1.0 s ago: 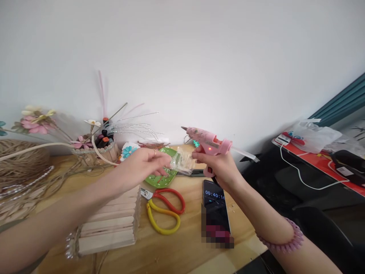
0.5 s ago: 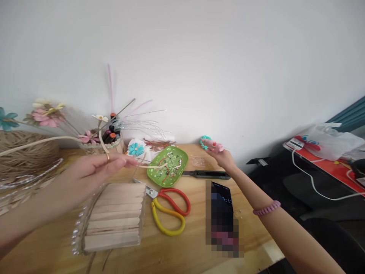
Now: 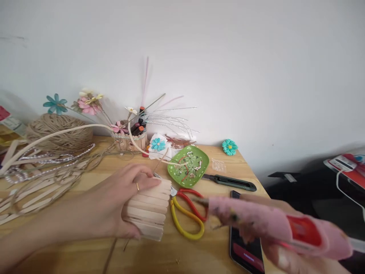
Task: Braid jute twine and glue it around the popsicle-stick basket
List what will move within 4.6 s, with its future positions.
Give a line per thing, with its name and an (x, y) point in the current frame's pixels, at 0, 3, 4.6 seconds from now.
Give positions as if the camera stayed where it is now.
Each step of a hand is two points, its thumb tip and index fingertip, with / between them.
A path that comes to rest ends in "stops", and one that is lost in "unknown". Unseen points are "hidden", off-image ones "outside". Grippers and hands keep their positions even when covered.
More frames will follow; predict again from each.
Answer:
pink hot glue gun: (279, 227) (228, 173) (228, 173)
length of jute twine: (109, 257) hidden (129, 203)
right hand: (255, 259)/(209, 213) (34, 224)/(46, 212) (95, 195)/(100, 206)

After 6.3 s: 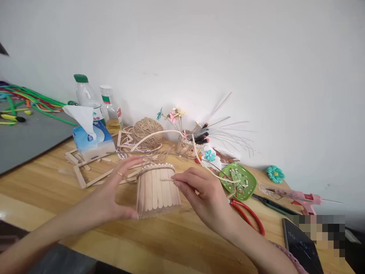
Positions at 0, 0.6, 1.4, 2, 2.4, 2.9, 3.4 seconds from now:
popsicle-stick basket: (157, 189) (169, 184) (171, 189) (175, 189) (177, 187) (178, 181) (177, 182)
length of jute twine: (170, 180) (178, 201) (179, 205) (178, 209) (179, 209) (183, 201) (185, 196)
left hand: (142, 203)/(142, 159) (161, 205)/(168, 161) (156, 188)/(175, 165) (169, 190)/(184, 165) (178, 203)/(185, 165) (165, 191)/(181, 159) (178, 190)/(184, 158)
right hand: (178, 182)/(170, 183) (183, 199)/(183, 209) (186, 203)/(189, 212) (187, 208)/(192, 219) (188, 207)/(193, 217) (186, 201)/(195, 211) (189, 193)/(197, 201)

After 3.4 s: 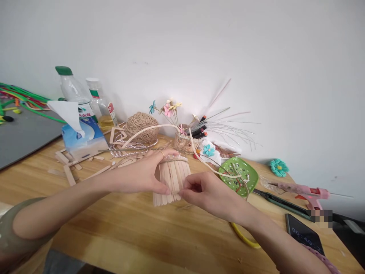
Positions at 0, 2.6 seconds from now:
popsicle-stick basket: (171, 180) (198, 208)
length of jute twine: (178, 195) (226, 185)
left hand: (171, 189)/(179, 153) (208, 170)/(204, 172)

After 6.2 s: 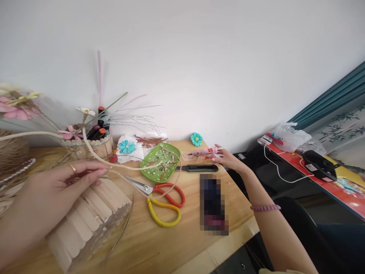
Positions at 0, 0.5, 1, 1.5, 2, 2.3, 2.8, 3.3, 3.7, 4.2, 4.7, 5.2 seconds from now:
popsicle-stick basket: (85, 222) (82, 222) (79, 216) (68, 221) (66, 225) (65, 226) (64, 228) (67, 227) (69, 227) (64, 228) stops
length of jute twine: (117, 175) (106, 179) (123, 195) (79, 227) (77, 241) (83, 238) (85, 239) (81, 240) (85, 239) (79, 242) (75, 243) (79, 244)
right hand: (212, 159)/(213, 148) (108, 183)/(108, 177) (101, 185)/(97, 178) (72, 233)/(88, 227) (76, 236)/(89, 235) (86, 235)/(94, 235) (92, 233)/(93, 240) (97, 245)/(75, 252) (99, 244)/(77, 245) (91, 245)/(74, 252) (99, 236)/(79, 241) (88, 248)/(73, 249)

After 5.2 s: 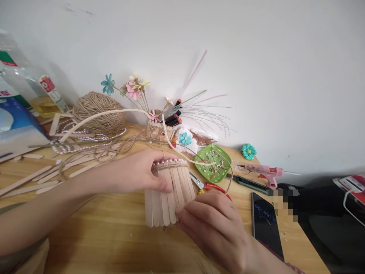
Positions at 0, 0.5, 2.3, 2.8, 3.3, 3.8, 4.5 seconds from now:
popsicle-stick basket: (168, 193) (168, 192) (161, 175) (158, 166) (156, 164) (152, 166) (145, 169)
length of jute twine: (179, 212) (178, 210) (167, 200) (164, 189) (166, 189) (160, 195) (154, 202)
left hand: (176, 190)/(189, 165) (175, 186)/(187, 164) (161, 201)/(143, 139) (160, 181)/(137, 139) (161, 182)/(142, 137) (150, 188)/(144, 139) (112, 191)/(132, 152)
right hand: (183, 219)/(178, 215) (183, 214)/(176, 217) (174, 199)/(181, 203) (169, 194)/(173, 196) (176, 189)/(180, 198) (175, 197)/(184, 211) (186, 212)/(196, 221)

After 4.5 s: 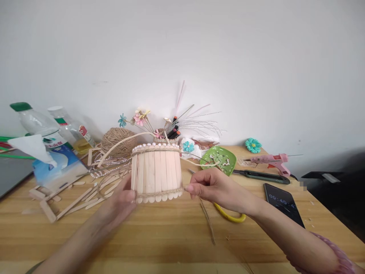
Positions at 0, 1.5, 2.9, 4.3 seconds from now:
popsicle-stick basket: (157, 174) (163, 169) (171, 144) (168, 144)
length of jute twine: (165, 193) (159, 193) (162, 161) (164, 161)
left hand: (137, 189)/(146, 164) (132, 163)/(163, 159) (176, 162)/(155, 145) (157, 151)/(163, 143)
right hand: (183, 190)/(197, 201) (186, 196)/(175, 181) (174, 164)/(176, 156) (178, 162)/(180, 154)

